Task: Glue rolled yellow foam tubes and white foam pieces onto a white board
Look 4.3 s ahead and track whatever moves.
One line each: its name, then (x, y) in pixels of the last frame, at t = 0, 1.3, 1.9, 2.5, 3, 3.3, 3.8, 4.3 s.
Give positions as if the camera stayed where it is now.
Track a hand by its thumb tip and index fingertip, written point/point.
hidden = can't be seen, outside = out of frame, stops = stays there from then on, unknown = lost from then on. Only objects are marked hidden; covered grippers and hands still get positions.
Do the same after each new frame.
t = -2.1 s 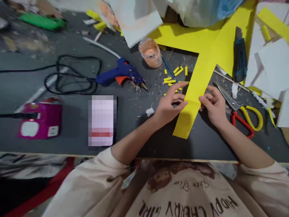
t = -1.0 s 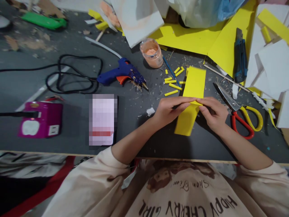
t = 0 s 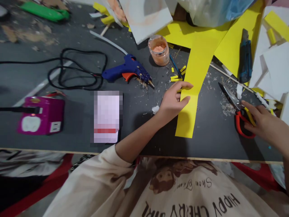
long yellow foam strip: (196, 72) (200, 75) (204, 77) (205, 77) stops
scissors with red and yellow handles: (240, 109) (229, 117) (227, 115) (228, 116) stops
left hand: (189, 97)/(192, 88) (194, 104)/(196, 90) (194, 107)/(199, 93) (194, 108)/(199, 94) (194, 108)/(200, 94) (194, 109)/(201, 94) (195, 109)/(200, 96) (194, 110)/(197, 88)
right hand: (242, 120)/(241, 103) (224, 125)/(224, 115) (221, 122)/(219, 111) (221, 123)/(219, 112) (222, 125)/(219, 113) (221, 125)/(218, 112) (222, 125)/(218, 113) (222, 125)/(219, 115)

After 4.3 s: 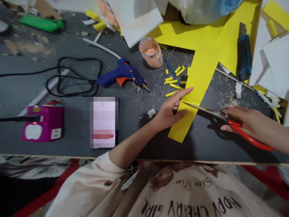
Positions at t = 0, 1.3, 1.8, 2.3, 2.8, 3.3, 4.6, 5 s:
long yellow foam strip: (200, 75) (202, 75) (202, 102) (199, 130) (192, 115) (189, 120) (194, 128) (191, 129)
scissors with red and yellow handles: (227, 118) (228, 119) (243, 114) (247, 111) stops
left hand: (190, 112)/(192, 89) (191, 114)/(192, 87) (188, 111)/(195, 102) (195, 120)/(198, 112) (187, 104)/(185, 99) (190, 103)/(190, 104) (198, 107)/(188, 108) (195, 107)/(184, 108)
right hand: (221, 126)/(218, 115) (222, 128)/(219, 116) (242, 119)/(239, 107) (252, 112)/(255, 109) (190, 116)/(191, 114) (191, 103)/(194, 106) (194, 107)/(196, 106) (195, 108)/(196, 107)

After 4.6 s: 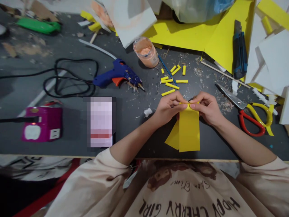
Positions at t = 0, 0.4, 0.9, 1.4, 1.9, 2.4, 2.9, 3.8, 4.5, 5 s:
long yellow foam strip: (189, 127) (186, 127) (186, 128) (183, 124) (184, 118) stops
left hand: (192, 105)/(183, 106) (189, 105)/(180, 107) (189, 103)/(178, 105) (186, 106)/(181, 109) (190, 106)/(185, 103) (187, 104)/(185, 104) (188, 105)/(182, 107) (188, 107)/(186, 108) (184, 100)/(186, 102) (187, 104)/(185, 105)
right hand: (189, 105)/(191, 105) (190, 107)/(191, 105) (189, 105)/(191, 104) (190, 103)/(183, 103) (188, 103)/(185, 104) (190, 106)/(185, 107) (191, 107)/(184, 108) (192, 107)/(184, 110) (192, 101)/(188, 103) (190, 106)/(185, 106)

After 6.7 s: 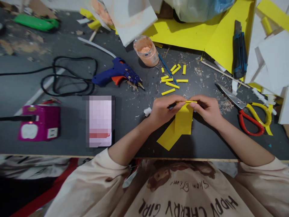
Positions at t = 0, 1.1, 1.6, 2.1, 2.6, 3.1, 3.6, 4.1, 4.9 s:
right hand: (188, 104)/(186, 104) (187, 106)/(185, 109) (191, 100)/(189, 101) (193, 99)/(191, 104) (188, 104)/(187, 106) (189, 104)/(187, 107) (191, 103)/(187, 106) (188, 104)/(190, 105) (187, 103)/(188, 108)

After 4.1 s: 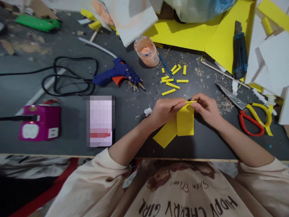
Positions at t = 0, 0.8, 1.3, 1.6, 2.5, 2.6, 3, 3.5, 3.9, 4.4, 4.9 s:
right hand: (189, 104)/(190, 106) (187, 104)/(188, 108) (189, 104)/(189, 103) (192, 102)/(192, 104) (192, 101)/(193, 104) (193, 101)/(193, 103) (190, 101)/(189, 103) (189, 103)/(188, 104) (189, 103)/(188, 105) (187, 104)/(188, 105) (188, 105)/(189, 112)

